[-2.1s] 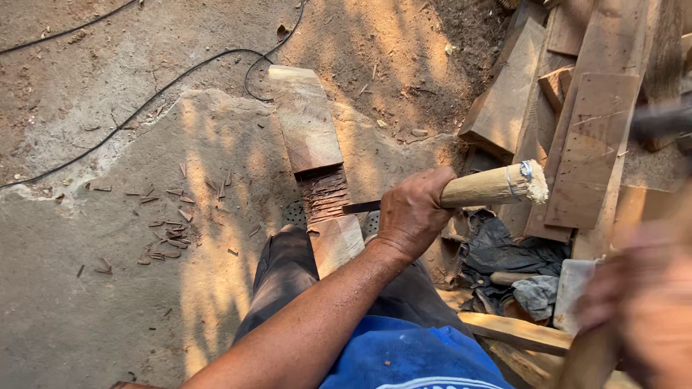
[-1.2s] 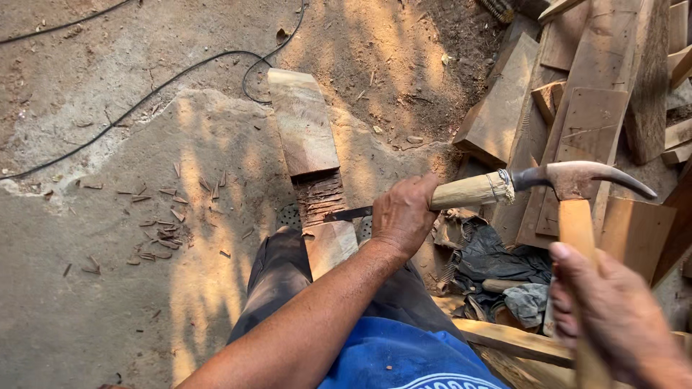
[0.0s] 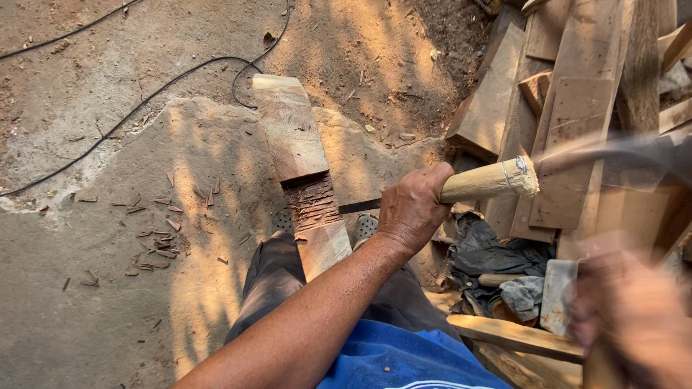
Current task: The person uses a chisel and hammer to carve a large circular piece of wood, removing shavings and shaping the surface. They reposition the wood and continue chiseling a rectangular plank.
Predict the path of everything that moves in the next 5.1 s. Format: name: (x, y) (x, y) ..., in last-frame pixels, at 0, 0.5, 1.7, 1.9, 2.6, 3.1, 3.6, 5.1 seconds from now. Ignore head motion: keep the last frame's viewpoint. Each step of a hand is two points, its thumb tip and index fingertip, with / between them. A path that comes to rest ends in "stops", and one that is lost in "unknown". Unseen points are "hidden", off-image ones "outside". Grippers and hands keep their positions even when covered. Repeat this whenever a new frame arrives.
wooden-handled chisel: (446, 190) (412, 193) (443, 181) (443, 178) (442, 196) (386, 194) (430, 176) (431, 177)
claw hammer: (611, 265) (629, 244) (664, 296) (625, 300) (651, 250) (592, 246) (650, 274) (639, 278)
left hand: (455, 190)/(444, 185) (430, 189)/(428, 180) (445, 176)/(439, 178) (442, 173)/(439, 174) (458, 195)/(442, 192) (400, 190)/(406, 182) (447, 175)/(435, 173) (447, 170)/(439, 170)
right hand: (617, 251)/(603, 276) (630, 217)/(610, 245) outside/(678, 229) (651, 243)/(625, 253) (660, 211)/(635, 237) (587, 235)/(580, 259) (685, 218)/(651, 226) (669, 196)/(657, 212)

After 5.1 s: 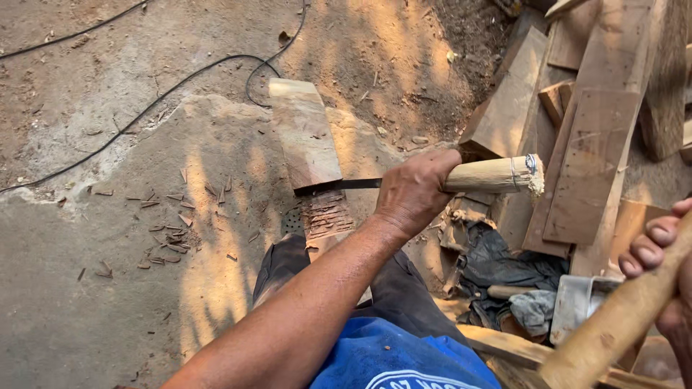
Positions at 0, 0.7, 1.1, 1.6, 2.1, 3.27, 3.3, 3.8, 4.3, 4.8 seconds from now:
wooden-handled chisel: (443, 178) (417, 182) (416, 199) (111, 217) (136, 220) (299, 240) (299, 240) (172, 132) (224, 147) (246, 166)
claw hammer: (649, 292) (555, 258) (569, 260) (497, 180) (291, 101) (497, 243) (500, 245) (507, 261) (470, 282) (444, 292)
round notched wood slab: (317, 182) (317, 182) (317, 182) (256, 220) (207, 246) (193, 258) (194, 256) (256, 279) stops
left hand: (460, 172)/(451, 171) (435, 177)/(425, 173) (439, 199)/(428, 191) (126, 201)/(135, 201) (144, 205)/(141, 205) (292, 244)/(294, 219) (291, 244)/(292, 219) (206, 168)/(188, 127) (260, 174)/(222, 125) (276, 191)/(249, 159)
right hand: (684, 211)/(670, 226) (556, 234)/(553, 257) (545, 244)/(546, 265) (471, 168)/(483, 187) (242, 94)/(279, 100) (468, 251)/(475, 259) (470, 253)/(477, 261) (474, 264)/(480, 269) (433, 271)/(445, 275) (406, 285)/(416, 286)

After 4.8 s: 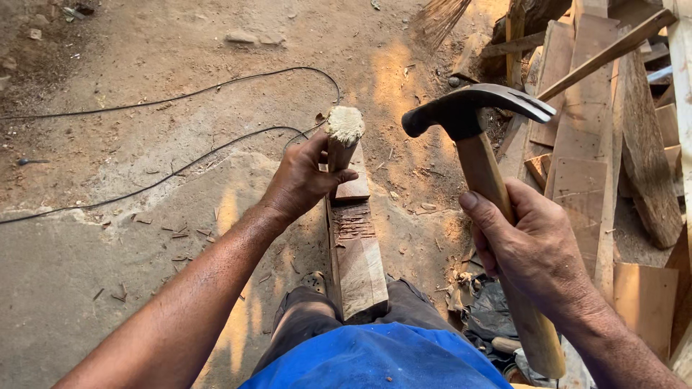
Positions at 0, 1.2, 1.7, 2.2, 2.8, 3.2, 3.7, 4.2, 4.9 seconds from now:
wooden-handled chisel: (339, 153) (350, 204) (340, 162) (344, 165) (347, 167) (345, 173) (346, 170) (342, 171) (378, 171)
claw hammer: (497, 211) (502, 164) (512, 158) (504, 154) (491, 166) (496, 145) (459, 184) (509, 127) (520, 182)
left hand: (356, 175)/(343, 148) (365, 213)/(363, 189) (351, 183)/(343, 162) (356, 185)/(349, 159) (359, 186)/(350, 170) (358, 188)/(346, 172) (359, 189)/(344, 176) (357, 188)/(348, 175) (384, 183)/(394, 157)
right hand: (470, 203)/(474, 219) (474, 168)/(482, 178) (483, 162)/(489, 176) (474, 164)/(481, 178) (461, 175)/(468, 185) (469, 165)/(472, 172) (442, 168)/(443, 174) (471, 157)/(472, 166) (493, 176)/(497, 186)

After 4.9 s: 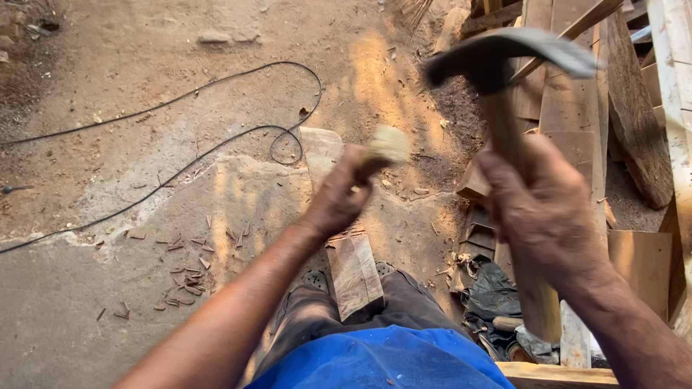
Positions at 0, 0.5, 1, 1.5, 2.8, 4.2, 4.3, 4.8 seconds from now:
wooden-handled chisel: (365, 166) (418, 167) (419, 149) (425, 151) (403, 154) (456, 156) (457, 153) (450, 150)
claw hammer: (514, 173) (567, 227) (535, 201) (535, 196) (535, 201) (641, 198) (620, 201) (587, 193)
left hand: (373, 178)/(382, 150) (433, 167)/(429, 161) (426, 149)/(424, 146) (440, 152)/(436, 145) (430, 154)/(438, 146) (482, 156)/(479, 144) (481, 151)/(478, 141) (468, 150)/(466, 138)
right hand: (484, 169)/(490, 177) (563, 194)/(551, 212) (520, 160)/(517, 179) (525, 154)/(527, 174) (520, 162)/(520, 184) (637, 141)/(628, 159) (611, 152)/(611, 171) (567, 165)/(570, 175)

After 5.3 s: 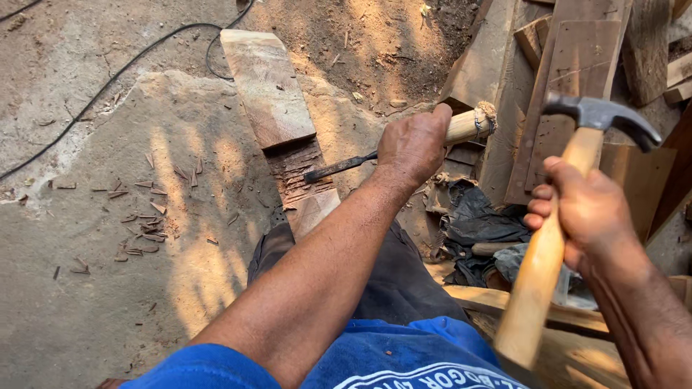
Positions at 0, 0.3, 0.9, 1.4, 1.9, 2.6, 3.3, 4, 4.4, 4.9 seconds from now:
wooden-handled chisel: (416, 140) (413, 140) (427, 150) (406, 149) (427, 153) (429, 157) (418, 159) (412, 164) (409, 168) (403, 167)
claw hammer: (562, 211) (549, 231) (588, 223) (555, 227) (579, 239) (579, 243) (562, 250) (553, 248) (545, 242) (547, 243)
left hand: (436, 138)/(437, 127) (435, 138)/(434, 124) (459, 140)/(463, 131) (441, 143)/(440, 137) (460, 146)/(462, 135) (458, 146)/(459, 142) (444, 155)/(445, 145) (434, 163)/(436, 151) (426, 159)/(427, 153) (419, 161)/(420, 154)
right hand: (540, 168)/(543, 185) (526, 178)/(534, 187) (585, 171)/(587, 180) (534, 187)/(538, 193) (563, 197)/(573, 204) (553, 202)/(561, 212) (533, 202)/(538, 210) (520, 195)/(528, 208) (527, 194)/(535, 204) (511, 190)/(517, 202)

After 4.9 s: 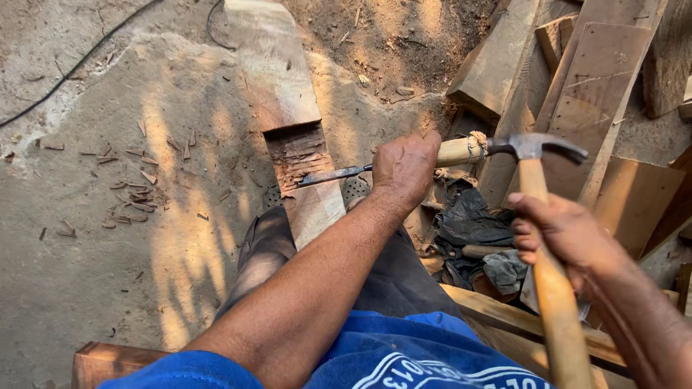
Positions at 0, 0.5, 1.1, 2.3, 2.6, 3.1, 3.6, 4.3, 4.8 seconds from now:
wooden-handled chisel: (407, 161) (431, 154) (413, 151) (400, 160) (391, 163) (440, 167) (434, 150) (415, 140) (429, 145)
claw hammer: (546, 246) (605, 231) (564, 215) (524, 247) (533, 246) (586, 238) (579, 234) (569, 233) (628, 223)
left hand: (423, 156)/(425, 149) (450, 142)/(450, 139) (428, 136)/(431, 136) (417, 151)/(417, 146) (417, 157)/(414, 149) (477, 159)/(477, 147) (454, 140)/(458, 133) (434, 126)/(438, 124) (456, 133)/(457, 124)
right hand: (515, 192)/(520, 204) (592, 172)/(597, 187) (544, 172)/(544, 182) (499, 190)/(508, 200) (505, 200)/(512, 208) (569, 190)/(576, 201) (553, 191)/(558, 199) (553, 191)/(554, 197) (634, 154)/(631, 172)

